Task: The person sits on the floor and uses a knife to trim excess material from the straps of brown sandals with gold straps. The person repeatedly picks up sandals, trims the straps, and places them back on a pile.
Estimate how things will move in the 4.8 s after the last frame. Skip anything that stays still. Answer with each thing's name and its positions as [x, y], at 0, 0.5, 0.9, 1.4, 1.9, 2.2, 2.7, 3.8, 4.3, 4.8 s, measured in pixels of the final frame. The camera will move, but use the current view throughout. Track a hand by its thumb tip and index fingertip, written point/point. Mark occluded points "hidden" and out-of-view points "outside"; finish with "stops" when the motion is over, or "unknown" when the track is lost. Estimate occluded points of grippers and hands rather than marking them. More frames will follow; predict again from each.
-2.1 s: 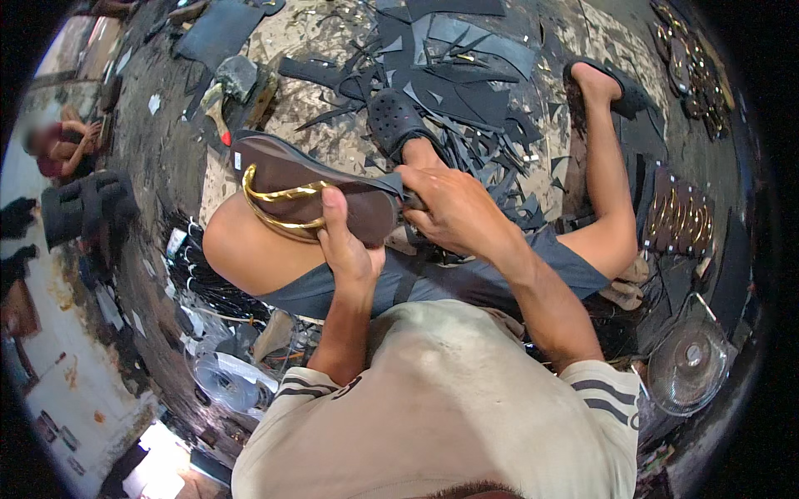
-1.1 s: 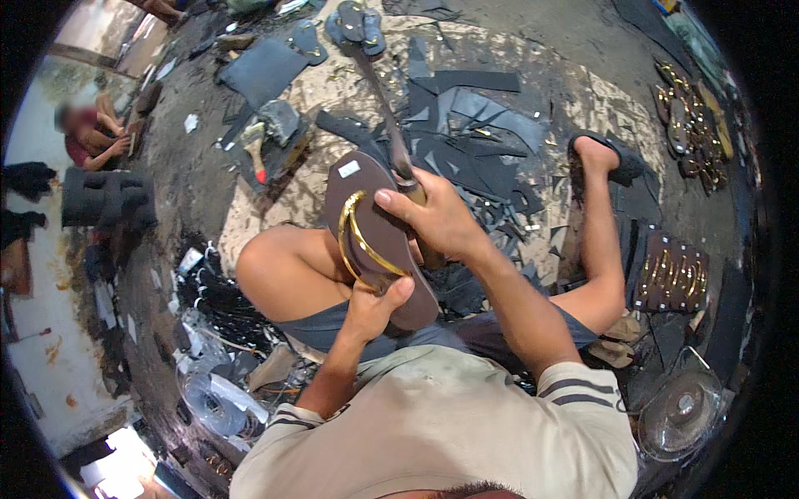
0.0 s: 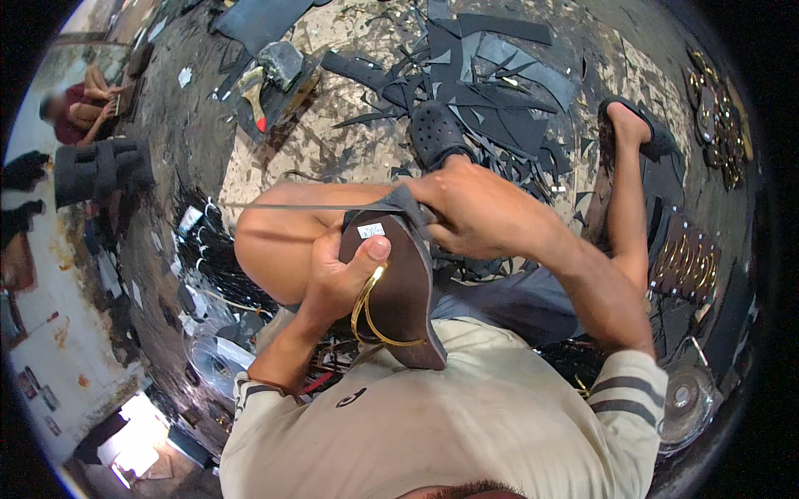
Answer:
long knife with wooden handle: [352, 207] [593, 133] [475, 215] [425, 179] [552, 227] [748, 262] [648, 249] hidden hidden hidden
brown sandal with gold straps: [392, 284] [407, 170] [393, 173] [386, 203] [507, 188] hidden hidden hidden hidden hidden
dark rubber sheet with a row of sandals: [685, 259] [685, 259] [685, 259] [685, 259] [685, 259] [685, 259] [685, 259] hidden [514, 110] [517, 88]
left hand: [383, 242]/[385, 224] [470, 236]/[460, 159] [375, 170]/[399, 156] [374, 209]/[403, 193] [426, 199]/[447, 192] [423, 179]/[429, 170] [429, 181]/[428, 176] [475, 166]/[480, 162] [474, 178]/[479, 174] [480, 175]/[429, 130]
right hand: [429, 228]/[411, 204] [533, 147]/[526, 146] [484, 250]/[491, 237] [455, 214]/[453, 189] [507, 178]/[500, 202] [725, 221]/[719, 211] [652, 245]/[653, 252] unknown

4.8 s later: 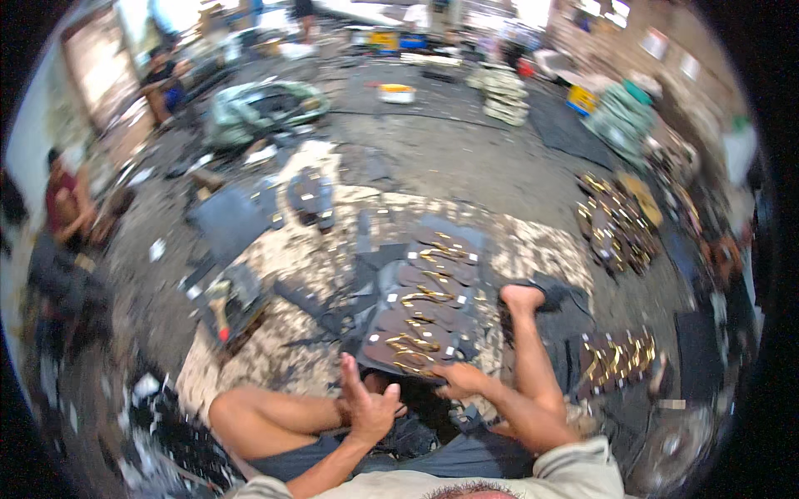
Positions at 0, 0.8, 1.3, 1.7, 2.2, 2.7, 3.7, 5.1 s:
long knife with wooden handle: hidden hidden hidden hidden [580, 385] [580, 385] [578, 402] hidden
dark rubber sheet with a row of sandals: [424, 306] [442, 271] [442, 317] [460, 290] [457, 268] [441, 278] [519, 352] [506, 354]
brown sandal with gold straps: hidden hidden hidden hidden hidden hidden [448, 349] [422, 354]
brown sandal with gold straps: hidden hidden hidden hidden hidden hidden [493, 348] [476, 351]
left hand: [394, 385]/[353, 359] [426, 310]/[423, 288] [443, 305]/[427, 312] [471, 262]/[469, 242] [443, 284]/[449, 252] [332, 269]/[359, 252] [443, 366]/[445, 366] [421, 358]/[420, 358]
right hand: [438, 396]/[427, 371] [425, 354]/[435, 317] [455, 318]/[458, 317] [457, 274]/[463, 254] [494, 303]/[495, 301] [482, 299]/[475, 302] [576, 403]/[574, 409] [444, 370]/[443, 359]

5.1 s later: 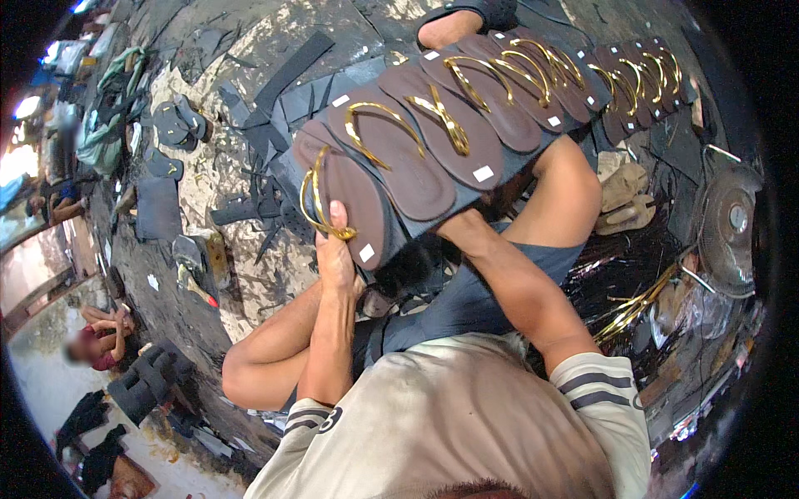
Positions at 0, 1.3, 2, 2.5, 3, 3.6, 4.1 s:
long knife with wooden handle: hidden [354, 285] [313, 344] [340, 296] [373, 127] [326, 273] [308, 296]
dark rubber sheet with a row of sandals: [443, 131] [436, 154] stops
brown sandal with gold straps: [340, 193] [319, 372] [329, 388] [351, 380] [279, 265] [249, 331] [255, 331]
brown sandal with gold straps: [393, 152] [391, 200] stops
brown sandal with gold straps: [443, 125] [409, 181] stops
left hand: [336, 203]/[347, 195] [270, 347]/[284, 327] [309, 374]/[316, 346] [324, 357]/[337, 324] [226, 443]/[198, 366] [244, 329]/[245, 318] [260, 333]/[261, 321]
right hand: [387, 188]/[383, 172] [390, 306]/[376, 294] [352, 322]/[317, 320] [350, 308]/[312, 314] [379, 232]/[357, 203] [360, 276]/[333, 270] [335, 302]/[307, 297]

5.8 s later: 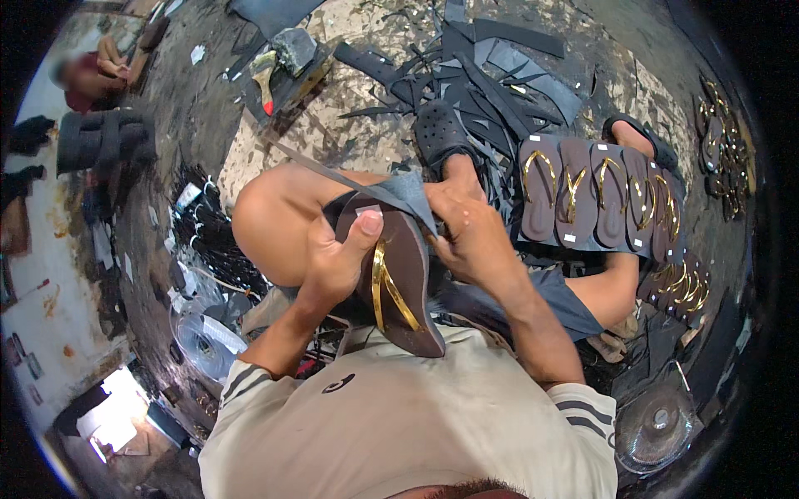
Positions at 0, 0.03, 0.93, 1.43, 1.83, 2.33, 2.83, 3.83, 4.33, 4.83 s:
long knife with wooden handle: [356, 186] [354, 186] [371, 160] [591, 133] [488, 207] [436, 177] [546, 169] [556, 249] [556, 189] [546, 117]
dark rubber sheet with a row of sandals: [599, 197] [599, 197] [599, 197] [599, 197] [599, 197] [599, 197] [599, 197] [603, 186] [597, 186] [622, 195]
brown sandal with gold straps: [392, 274] [392, 273] [402, 270] [431, 197] [386, 147] [373, 186] [483, 155] hidden hidden hidden
brown sandal with gold straps: [538, 190] [538, 190] [538, 190] [538, 190] [538, 190] [538, 190] [538, 190] [550, 154] [532, 155] [478, 169]
brown sandal with gold straps: [574, 192] [574, 192] [574, 192] [574, 192] [574, 192] [574, 192] [574, 192] [599, 174] [583, 173] [598, 185]
left hand: [369, 211]/[380, 199] [369, 213]/[381, 202] [391, 218]/[403, 202] [421, 204]/[443, 159] [381, 143]/[412, 135] [381, 186]/[411, 175] [451, 171]/[465, 165] [561, 162]/[562, 174] [545, 159]/[539, 168] [465, 183]/[466, 183]
right hand: [428, 230]/[419, 193] [429, 233]/[419, 196] [415, 233]/[420, 195] [537, 144]/[527, 141] [477, 227]/[489, 208] [457, 207]/[455, 180] [535, 179]/[524, 192] [547, 265]/[555, 262] [536, 167]/[548, 167] [522, 135]/[510, 134]

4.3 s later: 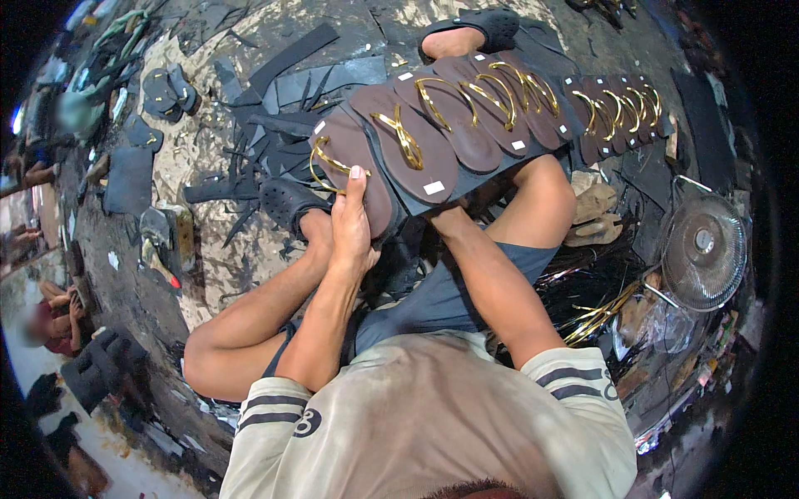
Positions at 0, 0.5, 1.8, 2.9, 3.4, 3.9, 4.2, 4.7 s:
long knife with wooden handle: [384, 187] [315, 142] [244, 345] [337, 283] [260, 304] [193, 281] [202, 173] [309, 285]
dark rubber sheet with a row of sandals: [443, 128] [483, 105] stops
brown sandal with gold straps: [353, 168] [296, 244] [250, 387] [210, 343] [210, 354] [211, 357] [218, 348] [240, 401]
brown sandal with gold straps: [406, 141] [432, 133] stops
left hand: [357, 169]/[374, 168] [297, 263]/[310, 252] [257, 349]/[275, 331] [254, 319]/[265, 295] [266, 343]/[269, 314] [272, 342]/[279, 323] [300, 336]/[294, 319] [234, 320]/[266, 308]
right hand: [389, 156]/[402, 145] [301, 186]/[306, 183] [296, 319]/[275, 314] [362, 293]/[347, 278] [311, 309]/[277, 300] [219, 275]/[207, 266] [208, 216]/[217, 198] [341, 301]/[327, 278]

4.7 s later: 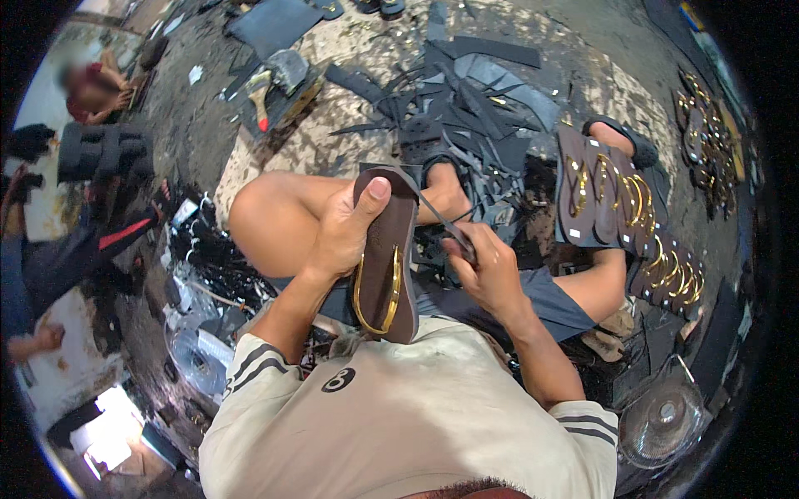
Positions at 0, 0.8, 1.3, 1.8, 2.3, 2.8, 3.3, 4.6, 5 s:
long knife with wooden handle: [437, 215] [375, 233] [474, 215] [419, 160] [681, 219] [620, 253] [552, 256] [538, 117] [441, 215]
brown sandal with gold straps: [386, 253] [390, 288] [367, 169] [441, 192] hidden hidden hidden hidden hidden
brown sandal with gold straps: [576, 187] [576, 187] [576, 187] [576, 187] [576, 187] [567, 175] [558, 176] [510, 199] [407, 247]
left hand: [382, 184]/[405, 200] [415, 259]/[421, 253] [354, 195]/[391, 164] [381, 195]/[402, 194] [532, 165]/[529, 171] [558, 166]/[554, 167] [555, 154]/[548, 161] [418, 146]/[446, 172] [399, 179]/[414, 198]
right hand: [452, 246]/[460, 220] [444, 242]/[407, 217] [463, 222]/[468, 180] [412, 211]/[414, 199] [671, 209]/[658, 190] [598, 274]/[594, 262] [543, 276]/[556, 275] [506, 144]/[496, 139] [460, 250]/[466, 229]

